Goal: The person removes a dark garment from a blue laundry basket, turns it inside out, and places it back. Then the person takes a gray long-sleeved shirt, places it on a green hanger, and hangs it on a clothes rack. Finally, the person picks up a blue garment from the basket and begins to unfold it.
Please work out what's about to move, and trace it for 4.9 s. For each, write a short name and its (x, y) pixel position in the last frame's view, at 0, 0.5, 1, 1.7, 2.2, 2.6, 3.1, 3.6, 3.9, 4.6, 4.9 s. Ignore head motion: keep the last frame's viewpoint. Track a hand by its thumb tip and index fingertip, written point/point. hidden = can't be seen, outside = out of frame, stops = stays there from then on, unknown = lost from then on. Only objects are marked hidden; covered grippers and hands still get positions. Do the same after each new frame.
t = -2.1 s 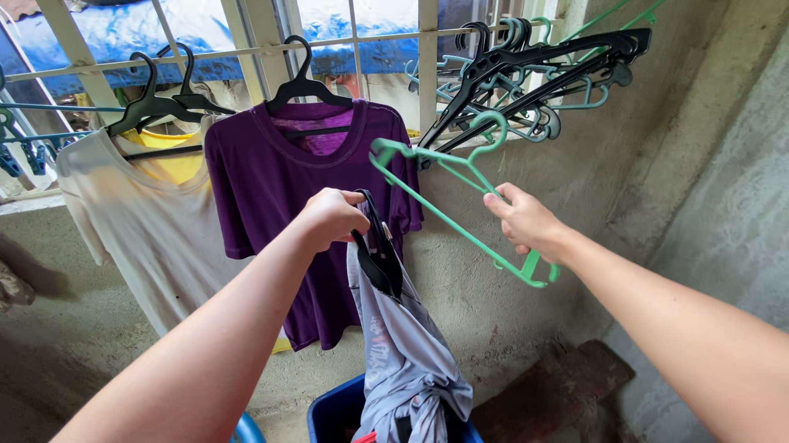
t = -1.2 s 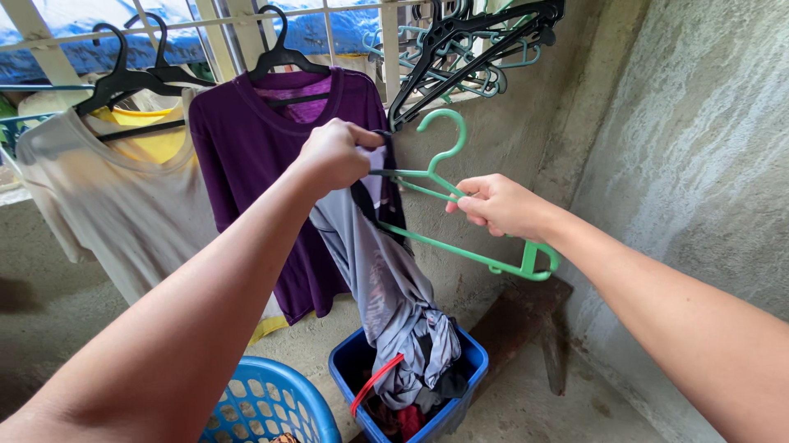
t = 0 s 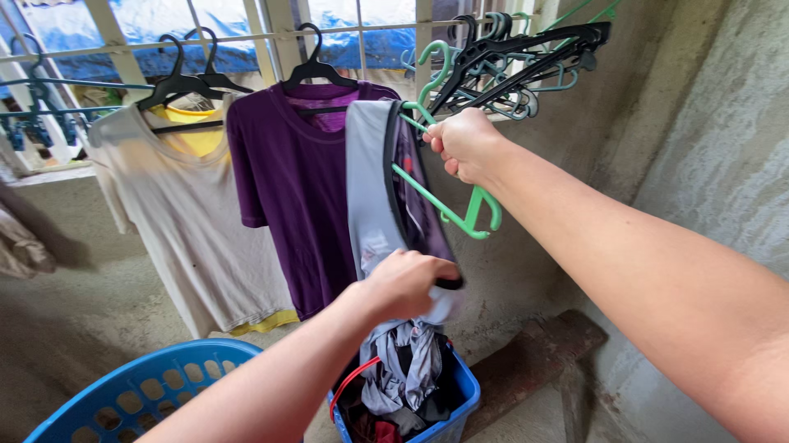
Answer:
green plastic hanger: (425, 154) (394, 155) (407, 131) (426, 128) (383, 136) (385, 152) (333, 87) outside (232, 51) (236, 63) (329, 81)
gray long-sleeved shirt: (392, 234) (417, 265) (416, 253) (397, 248) (380, 265) (390, 265) (359, 238) (292, 181) (281, 206) (282, 221) (332, 215)
left hand: (428, 298)/(453, 279) (391, 181)/(392, 168) (338, 168)/(303, 126) (256, 137)/(258, 138) (292, 150)/(288, 147) (300, 175)/(297, 165) (222, 109)/(231, 98) outside (125, 96)/(135, 88) (147, 95)/(152, 93) (261, 99)/(257, 98)
right hand: (431, 132)/(429, 140) (409, 173)/(408, 178) (442, 125)/(437, 132) (466, 125)/(457, 130) (452, 177)/(456, 129) (490, 143)/(489, 147) (443, 96)/(444, 84) outside (350, 45)/(347, 33) (325, 63)/(331, 58) (398, 87)/(399, 92)

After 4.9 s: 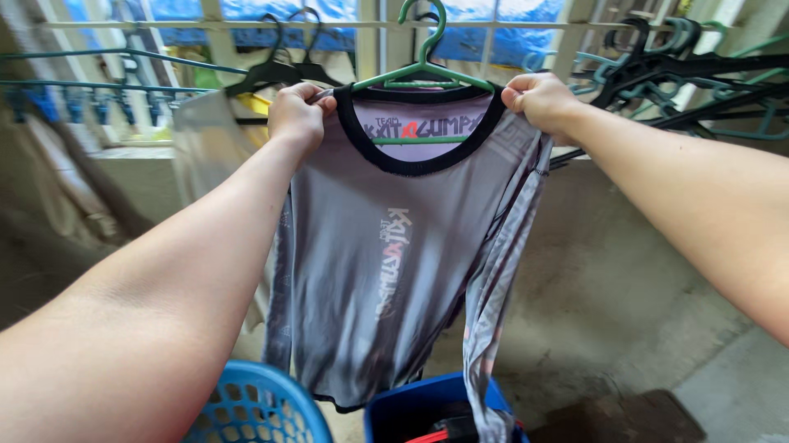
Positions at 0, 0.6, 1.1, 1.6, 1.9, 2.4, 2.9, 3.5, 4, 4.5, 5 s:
green plastic hanger: (420, 86) (483, 60) (463, 59) (467, 74) (474, 74) (468, 80) stops
gray long-sleeved shirt: (394, 246) (463, 205) (445, 201) (448, 218) (444, 213) (437, 201) (442, 203) (448, 201) (442, 203) (443, 213) (451, 226)
left hand: (333, 99)/(328, 97) (393, 87)/(382, 84) (376, 98)/(362, 96) (383, 114)/(378, 100) (387, 142)/(386, 114) (521, 235)/(489, 217) (537, 286)/(534, 288) (550, 283)/(540, 296) (559, 295)/(554, 309) (560, 333)/(576, 345) (553, 334)/(550, 342)
right hand: (502, 97)/(501, 102) (557, 47)/(563, 45) (533, 36)/(542, 33) (534, 77)/(537, 67) (541, 114)/(565, 96) (529, 201)/(534, 201) (561, 246)/(557, 247) (577, 301)/(572, 309) (579, 308)/(572, 293) (623, 336)/(594, 344) (652, 333)/(645, 334)

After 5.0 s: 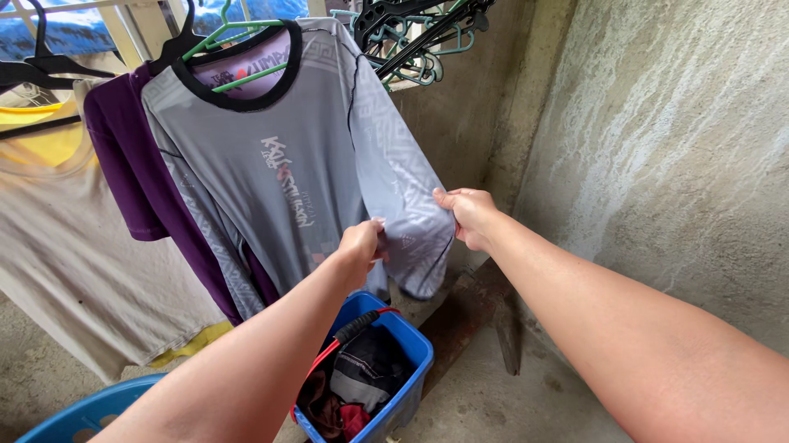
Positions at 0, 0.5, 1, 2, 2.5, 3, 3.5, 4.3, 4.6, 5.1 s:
gray long-sleeved shirt: (281, 172) (310, 176) (311, 183) (323, 174) (303, 178) (334, 171) (307, 180) (317, 168) (316, 170) (329, 167)
left hand: (381, 222)/(386, 232) (438, 230)/(436, 239) (443, 231)/(447, 248) (482, 282)/(470, 270) (384, 261)/(378, 251) (268, 235)/(254, 234) (233, 226)/(210, 224) (272, 273)/(274, 279) (301, 298)/(301, 300) (290, 303)/(295, 311)
right hand: (433, 192)/(435, 198) (457, 231)/(449, 225) (471, 256)/(460, 256) (525, 276)/(492, 262) (463, 249)/(445, 238) (326, 236)/(321, 239) (266, 248)/(262, 256) (274, 264)/(270, 271) (285, 264)/(285, 265) (308, 283)/(305, 295)

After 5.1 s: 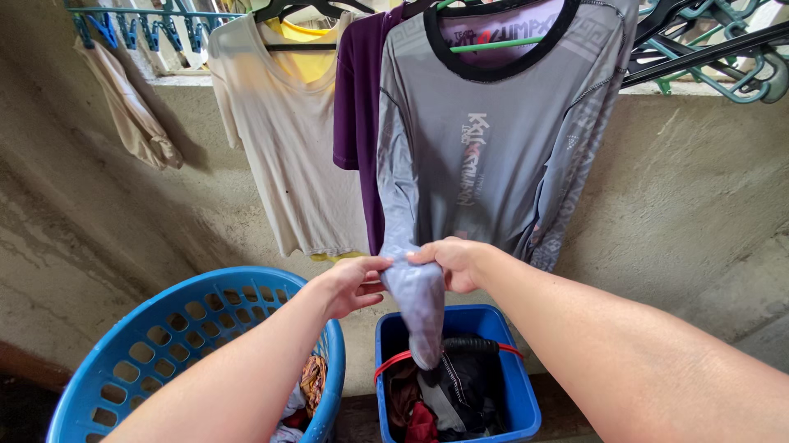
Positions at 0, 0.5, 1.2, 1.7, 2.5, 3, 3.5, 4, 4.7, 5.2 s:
gray long-sleeved shirt: (487, 148) (491, 150) (485, 145) (479, 137) (501, 146) (499, 156) (491, 192) (428, 327) outside outside
left hand: (388, 262)/(391, 271) (378, 204)/(395, 215) (365, 188)/(369, 192) (353, 202)/(358, 217) (368, 192)/(390, 225) (362, 241)/(368, 247) (376, 274)/(359, 272) (371, 309)/(355, 294) (346, 305)/(335, 281) (345, 309)/(352, 313)
right hand: (412, 253)/(406, 262) (394, 194)/(388, 213) (401, 189)/(394, 199) (420, 201)/(417, 205) (411, 180)/(392, 202) (396, 216)/(406, 254) (415, 279)/(412, 255) (384, 300)/(394, 294) (406, 308)/(395, 294) (389, 299)/(388, 328)

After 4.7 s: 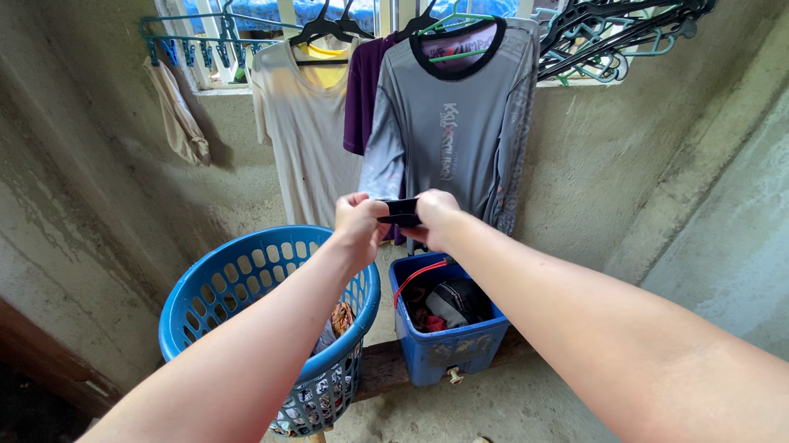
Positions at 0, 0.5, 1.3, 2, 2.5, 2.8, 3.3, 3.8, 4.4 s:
gray long-sleeved shirt: (454, 133) (447, 135) (447, 145) (442, 128) (425, 112) (412, 105) stops
left hand: (381, 202)/(369, 195) (375, 215)/(377, 224) (350, 236)/(352, 242) (382, 225)/(371, 207) (377, 204)/(372, 209) (367, 203)/(364, 203) (306, 252)/(307, 257) (264, 302)/(267, 308) (271, 324)/(285, 309)
right hand: (417, 205)/(408, 202) (408, 196)/(407, 219) (416, 216)/(415, 219) (408, 224)/(402, 211) (407, 229)/(400, 214) (392, 223)/(388, 212) (331, 249)/(327, 245) (299, 336)/(296, 334) (300, 327)/(308, 325)

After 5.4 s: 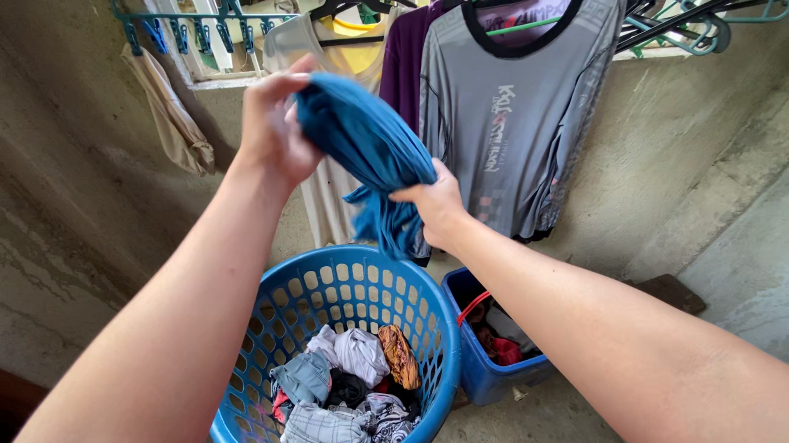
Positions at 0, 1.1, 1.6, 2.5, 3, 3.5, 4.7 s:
teal blue garment: (367, 150) (344, 157) (358, 195) (372, 153) (382, 153) (379, 193) (388, 203)
left hand: (300, 68)/(311, 48) (306, 130)/(332, 136) (344, 153)/(385, 185) (326, 97)/(344, 105) (338, 113)/(362, 125) (380, 159)/(409, 176) (351, 122)/(363, 141)
right hand: (394, 192)/(400, 162) (332, 100)/(365, 119) (324, 155)/(348, 149) (387, 102)/(385, 120) (382, 98)/(404, 116) (351, 153)/(381, 137) (417, 141)/(417, 157)

